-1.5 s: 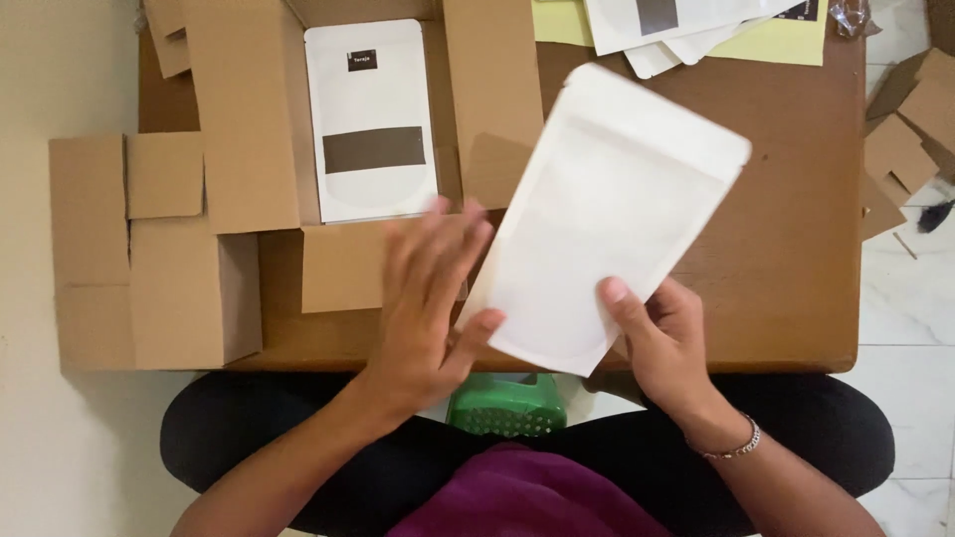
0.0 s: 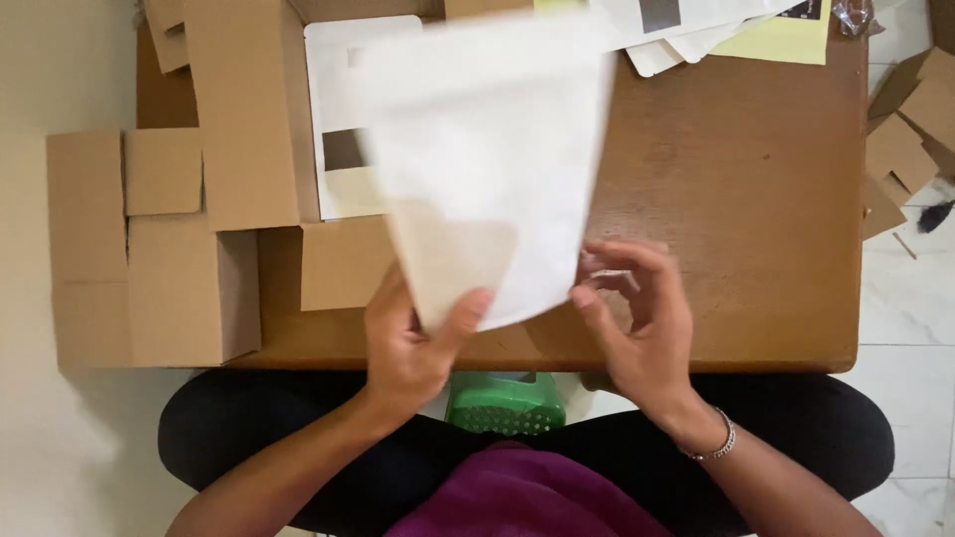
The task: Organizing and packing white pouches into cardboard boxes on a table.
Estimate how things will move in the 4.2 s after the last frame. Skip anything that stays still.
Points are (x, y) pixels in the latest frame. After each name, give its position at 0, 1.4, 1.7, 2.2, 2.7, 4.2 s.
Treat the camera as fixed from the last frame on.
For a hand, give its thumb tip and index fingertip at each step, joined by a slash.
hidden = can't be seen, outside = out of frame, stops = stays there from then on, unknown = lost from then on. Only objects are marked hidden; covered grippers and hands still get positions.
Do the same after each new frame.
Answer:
white pouch with black Toraja label: (485, 172) (565, 249) (556, 233) (535, 251) (558, 270) (549, 277)
left hand: (496, 294)/(481, 278) (517, 336)/(518, 301) (507, 317)/(514, 312) (519, 322)/(516, 304) (528, 328)/(522, 314) (503, 301)/(500, 310)
right hand: (574, 288)/(606, 245) (537, 332)/(550, 335) (560, 317)/(566, 335) (553, 323)/(563, 337) (571, 309)/(575, 320) (579, 292)/(577, 307)

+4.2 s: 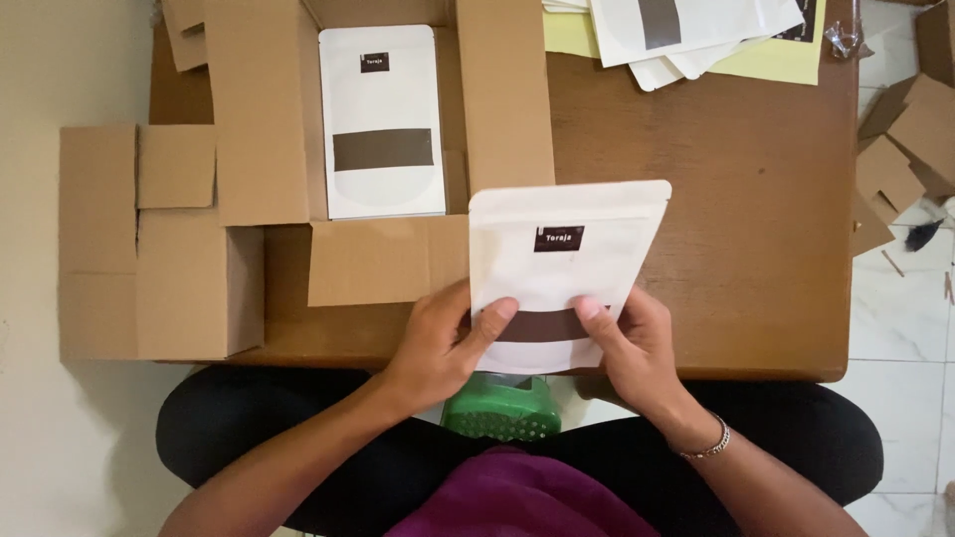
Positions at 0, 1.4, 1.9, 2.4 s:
white pouch with black Toraja label: (555, 279) (548, 346) stops
left hand: (512, 299)/(507, 309) (514, 322)/(517, 336) (525, 332)/(524, 331) (498, 320)/(492, 314)
right hand: (583, 294)/(580, 309) (584, 320)/(584, 335) (574, 327)/(582, 333) (611, 317)/(597, 330)

